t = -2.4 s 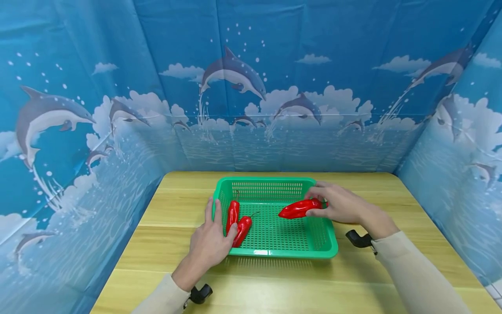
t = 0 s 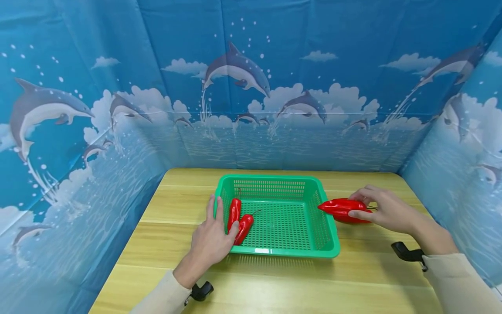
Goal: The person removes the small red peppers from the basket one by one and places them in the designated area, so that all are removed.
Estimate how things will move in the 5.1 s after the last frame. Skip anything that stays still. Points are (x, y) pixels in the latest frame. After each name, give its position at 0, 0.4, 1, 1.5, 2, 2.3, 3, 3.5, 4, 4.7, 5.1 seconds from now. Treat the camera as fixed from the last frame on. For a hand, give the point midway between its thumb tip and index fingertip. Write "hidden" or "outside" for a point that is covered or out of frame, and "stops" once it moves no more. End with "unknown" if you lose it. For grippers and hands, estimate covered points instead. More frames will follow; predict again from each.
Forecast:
red pepper: (342, 207) (344, 207) (353, 214) (355, 218) (356, 221) (358, 227) (358, 228) (360, 232) stops
right hand: (356, 210) (359, 211) (368, 215) (369, 219) (372, 224) (373, 228) (373, 229) (375, 227) (359, 212) (313, 203) (294, 203)

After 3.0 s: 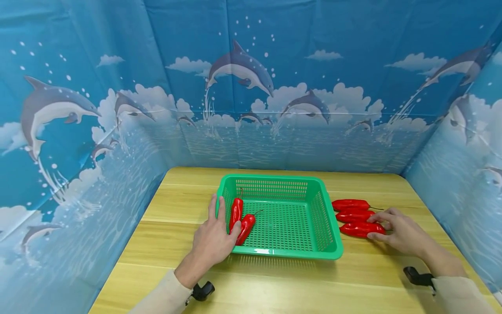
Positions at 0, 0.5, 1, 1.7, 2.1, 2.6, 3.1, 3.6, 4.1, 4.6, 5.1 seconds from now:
left hand: (239, 210) (239, 210) (237, 209) (239, 211) (240, 213) (242, 217) stops
right hand: (376, 231) (378, 229) (362, 213) (315, 203) (297, 203) (276, 208) (267, 214) (259, 221) (254, 224) (253, 229) (255, 230)

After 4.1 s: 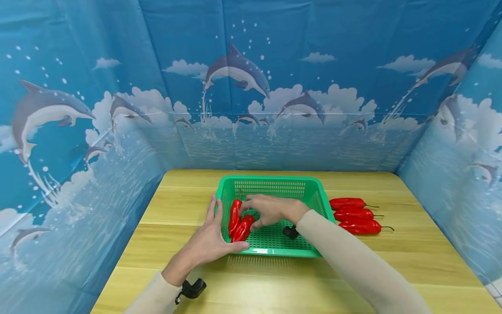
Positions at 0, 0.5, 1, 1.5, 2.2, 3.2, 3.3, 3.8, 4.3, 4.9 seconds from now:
red pepper: (243, 229) (243, 230) (243, 230) (243, 231) (244, 229) (249, 225) (250, 225) (255, 221) (260, 220) (265, 217)
right hand: (252, 224) (252, 228) (254, 229) (255, 229) (257, 227) (261, 223) (262, 223) (268, 219) (272, 218) (277, 215)

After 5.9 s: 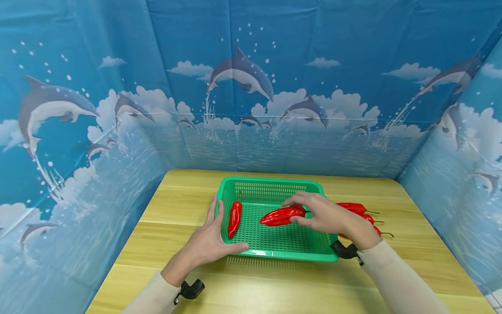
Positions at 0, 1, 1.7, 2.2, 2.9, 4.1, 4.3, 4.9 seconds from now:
red pepper: (282, 216) (293, 218) (301, 222) (307, 222) (316, 224) (339, 224) (345, 226) (355, 230)
right hand: (293, 215) (305, 217) (312, 221) (318, 222) (326, 224) (347, 224) (353, 225) (365, 229)

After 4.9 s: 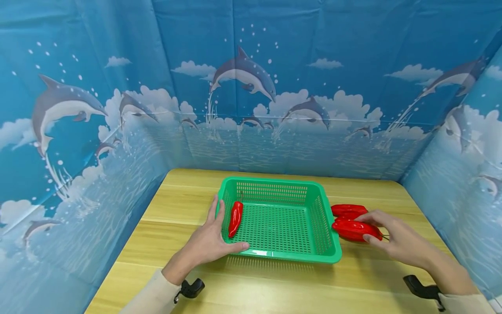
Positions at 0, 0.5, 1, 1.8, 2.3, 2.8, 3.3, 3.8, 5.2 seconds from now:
red pepper: (356, 230) (361, 233) (363, 238) (362, 242) (361, 241) (366, 243) stops
right hand: (366, 230) (374, 236) (376, 243) (375, 247) (376, 247) (375, 245) (369, 237) (358, 229) (291, 209)

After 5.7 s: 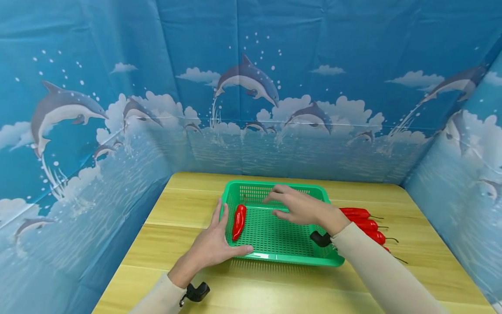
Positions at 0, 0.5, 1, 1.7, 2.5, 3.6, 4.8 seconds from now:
red pepper: (239, 222) (239, 222) (239, 222) (239, 224) (245, 229) (249, 223) (258, 221)
right hand: (275, 210) (264, 211) (256, 215) (249, 220) (256, 228) (259, 223) (269, 223)

